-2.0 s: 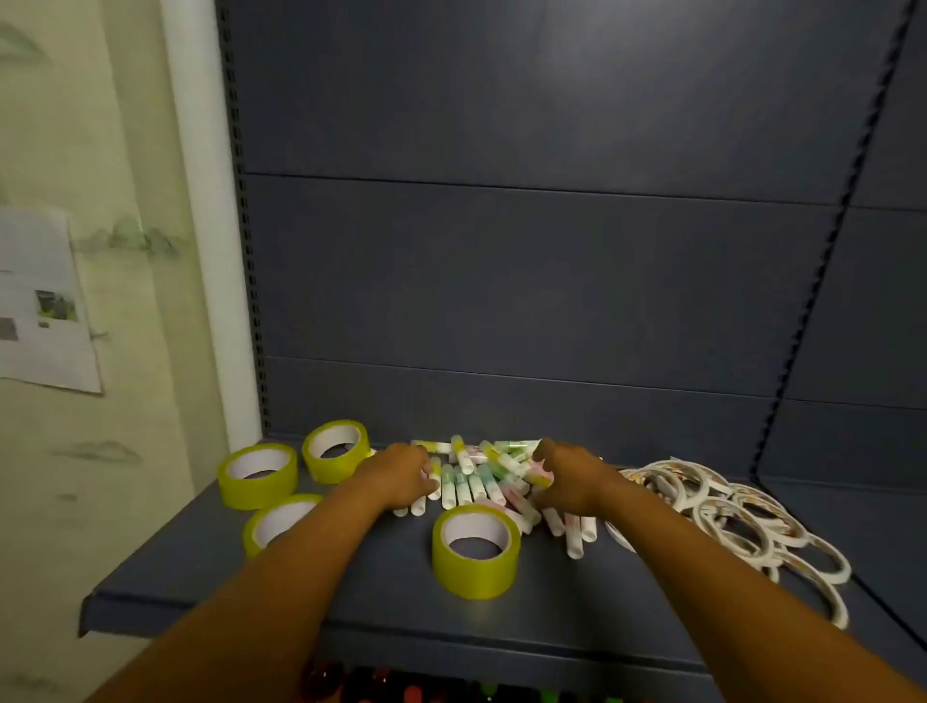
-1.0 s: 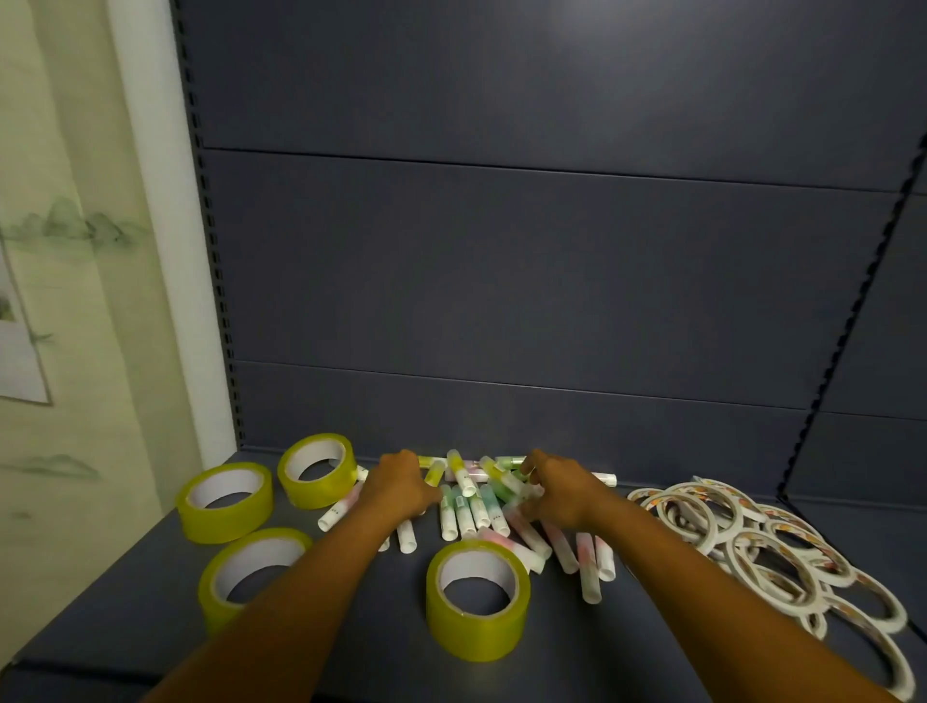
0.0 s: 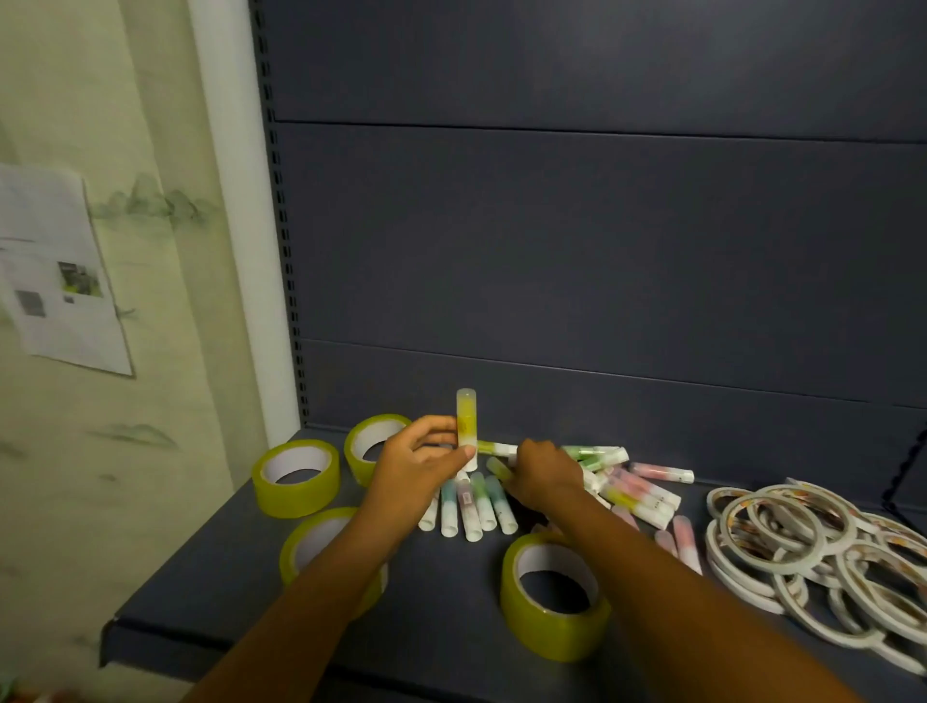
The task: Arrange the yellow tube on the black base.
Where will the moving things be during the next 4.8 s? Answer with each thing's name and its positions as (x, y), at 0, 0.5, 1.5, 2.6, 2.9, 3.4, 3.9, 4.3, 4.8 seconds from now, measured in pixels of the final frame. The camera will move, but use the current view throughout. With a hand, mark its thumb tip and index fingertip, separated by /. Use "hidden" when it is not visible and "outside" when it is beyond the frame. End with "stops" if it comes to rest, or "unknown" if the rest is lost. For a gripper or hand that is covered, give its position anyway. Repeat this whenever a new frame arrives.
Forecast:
yellow glue tube: (466, 426) (529, 392) outside outside outside outside outside outside outside
yellow glue tube: (500, 470) (568, 413) hidden outside outside outside outside outside outside
left hand: (469, 447)/(463, 426) (533, 417)/(528, 392) outside outside outside outside outside outside outside
right hand: (496, 460)/(521, 463) (563, 419)/(570, 428) unknown

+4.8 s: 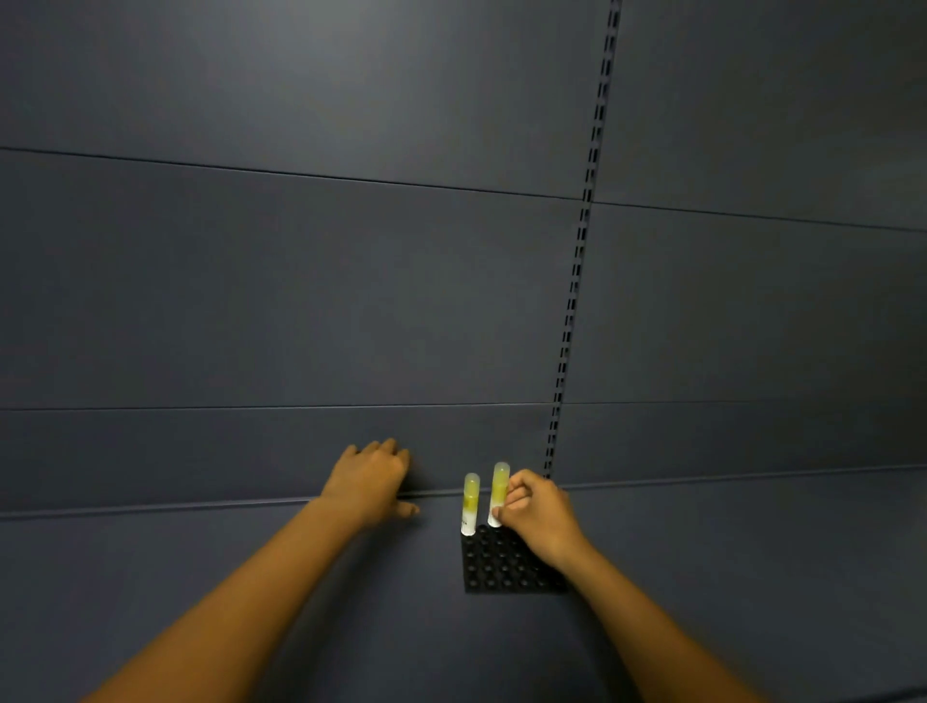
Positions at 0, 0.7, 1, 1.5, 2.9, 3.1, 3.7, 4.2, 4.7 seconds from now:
yellow glue tube: (498, 494) (483, 503) stops
left hand: (415, 501)/(402, 457) (410, 485)/(410, 450) (406, 487)/(406, 453) (362, 547)/(351, 504) unknown
right hand: (495, 512)/(503, 501) (482, 524)/(490, 513) (480, 528)/(488, 514) (492, 521)/(497, 481) outside outside outside outside outside

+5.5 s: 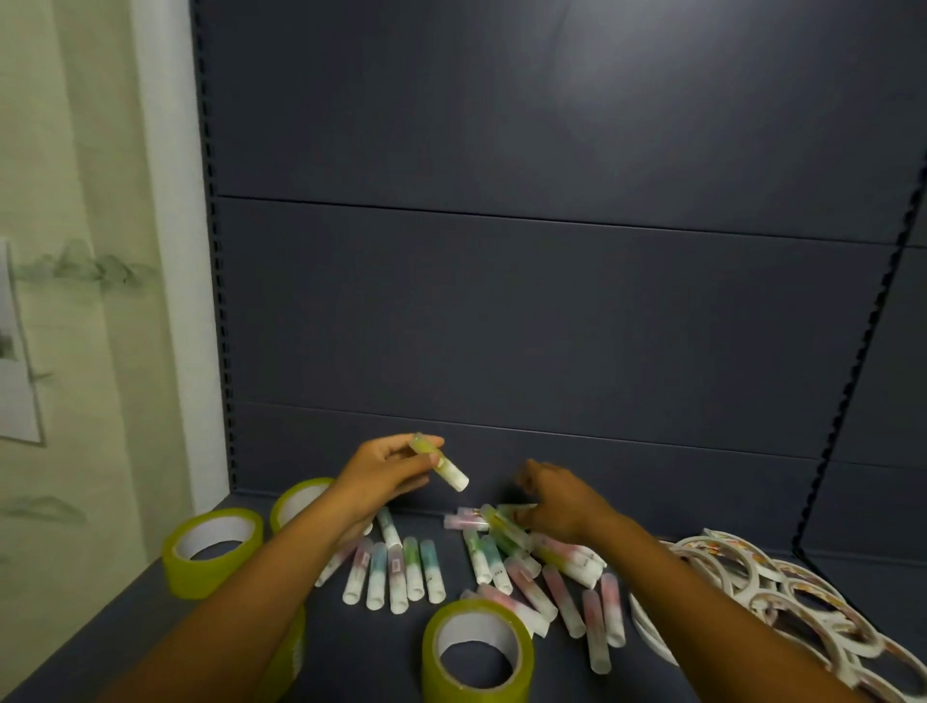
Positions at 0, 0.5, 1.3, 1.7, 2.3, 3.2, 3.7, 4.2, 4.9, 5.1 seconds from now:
yellow glue tube: (440, 462) (420, 494) (597, 503) outside outside outside outside outside outside outside
yellow glue tube: (505, 526) (497, 521) (693, 507) outside outside outside outside outside outside outside
left hand: (437, 456)/(441, 440) (428, 487)/(414, 475) (605, 509)/(594, 476) outside outside outside outside outside outside outside
right hand: (511, 510)/(519, 481) (505, 522)/(514, 512) (687, 523)/(698, 515) outside outside outside outside outside outside outside

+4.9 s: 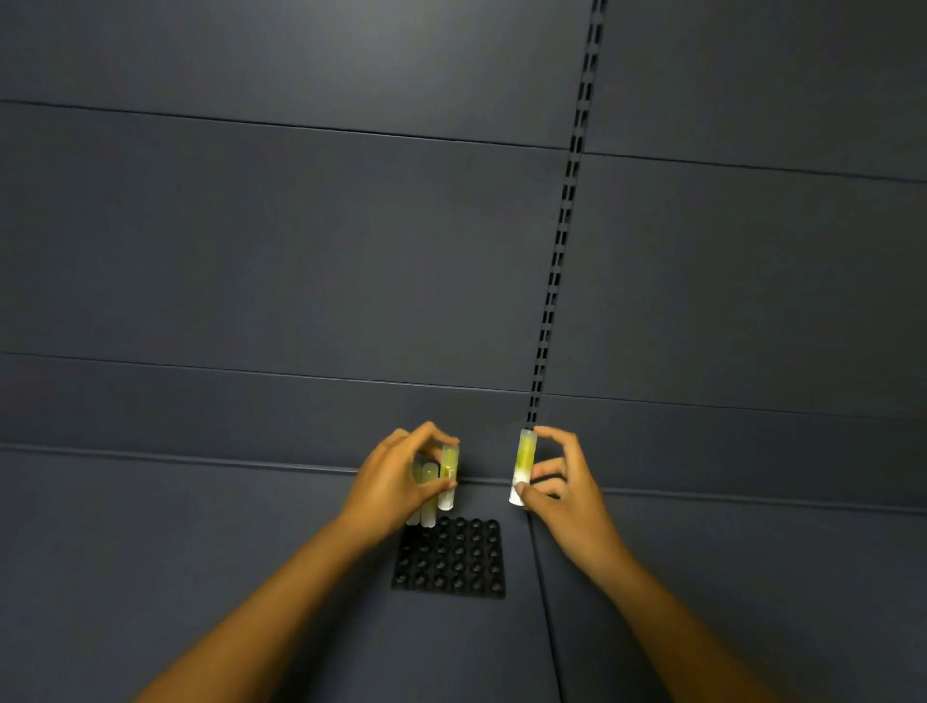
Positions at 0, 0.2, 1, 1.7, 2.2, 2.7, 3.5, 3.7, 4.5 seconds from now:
yellow glue tube: (448, 477) (445, 491) (446, 495) (445, 497) (445, 497) (445, 497) (445, 497) hidden hidden
yellow glue tube: (523, 467) (507, 471) (493, 465) (467, 487) (457, 499) (454, 507) (454, 507) hidden hidden
left hand: (456, 488)/(455, 447) (451, 498)/(448, 460) (445, 512)/(446, 476) (393, 497)/(373, 437) (377, 500)/(358, 446) (320, 506)/(309, 453) outside outside outside
right hand: (519, 486)/(532, 431) (505, 490)/(518, 436) (490, 484)/(505, 427) (471, 501)/(475, 457) (457, 513)/(464, 469) (451, 473)/(462, 440) outside outside outside

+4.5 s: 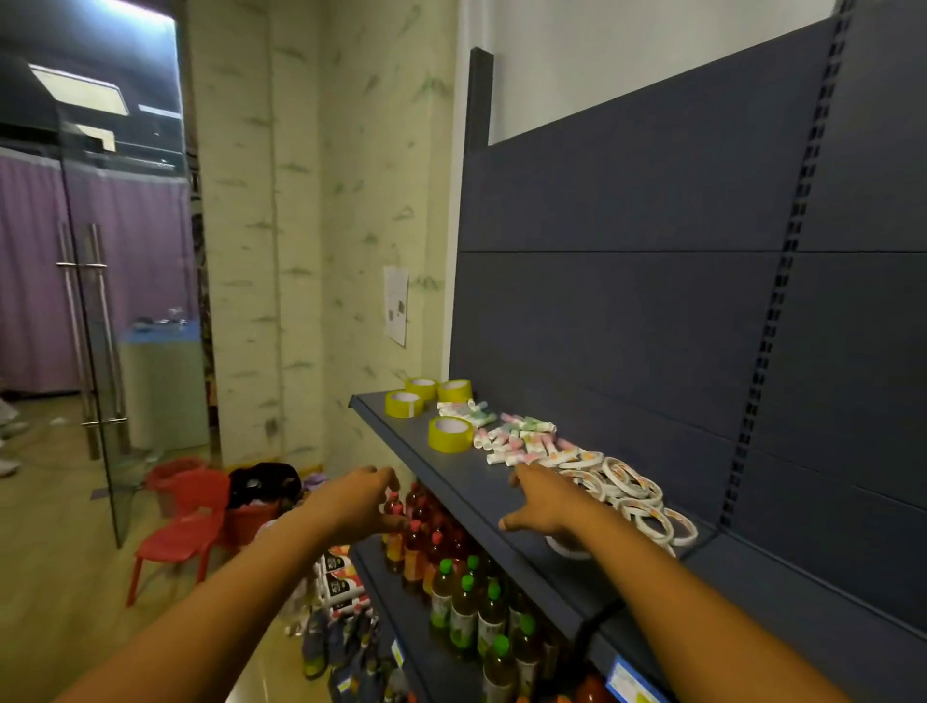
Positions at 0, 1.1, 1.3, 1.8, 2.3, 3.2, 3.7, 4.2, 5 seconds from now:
yellow glue tube: hidden hidden (513, 431) (515, 430) (508, 411) (503, 380) (496, 377) (497, 374) (596, 435)
blue glue tube: hidden (473, 400) (473, 400) (473, 400) (473, 400) (478, 398) (480, 396) (483, 374) (587, 427)
left hand: (411, 521)/(398, 483) (441, 409)/(444, 396) (466, 409)/(470, 397) (459, 406)/(462, 399) (437, 386)/(434, 384) (482, 401)/(479, 396) (475, 396)/(476, 394) (483, 377)/(484, 370) (582, 434)/(588, 422)
right hand: (499, 521)/(513, 478) (489, 431)/(505, 424) (519, 433)/(533, 428) (516, 433)/(527, 436) (509, 420)/(521, 422) (509, 396)/(513, 395) (507, 395)/(509, 393) (509, 392)/(513, 392) (635, 471)/(648, 466)

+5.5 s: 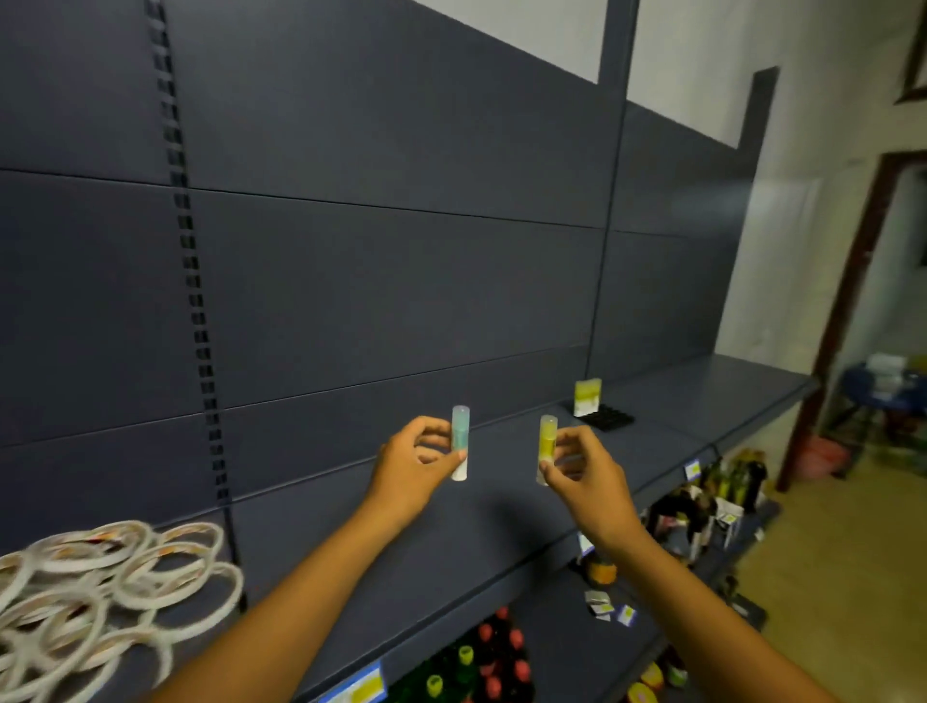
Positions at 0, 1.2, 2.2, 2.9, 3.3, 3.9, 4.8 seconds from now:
yellow glue tube: (546, 449) (699, 364) (628, 377) (637, 382) stops
blue glue tube: (459, 442) (631, 362) (595, 356) (622, 365) (636, 359) (624, 376) (617, 385)
left hand: (462, 453)/(453, 434) (637, 366)/(626, 358) (598, 361)/(590, 353) (624, 372)/(621, 361) (634, 364)/(637, 343) (624, 374)/(619, 363) (616, 381)/(612, 371)
right hand: (542, 459)/(553, 444) (679, 381)/(686, 355) (604, 396)/(606, 387) (612, 398)/(606, 386) (633, 389)/(631, 379) (630, 394)/(618, 376) (634, 390)/(623, 373)

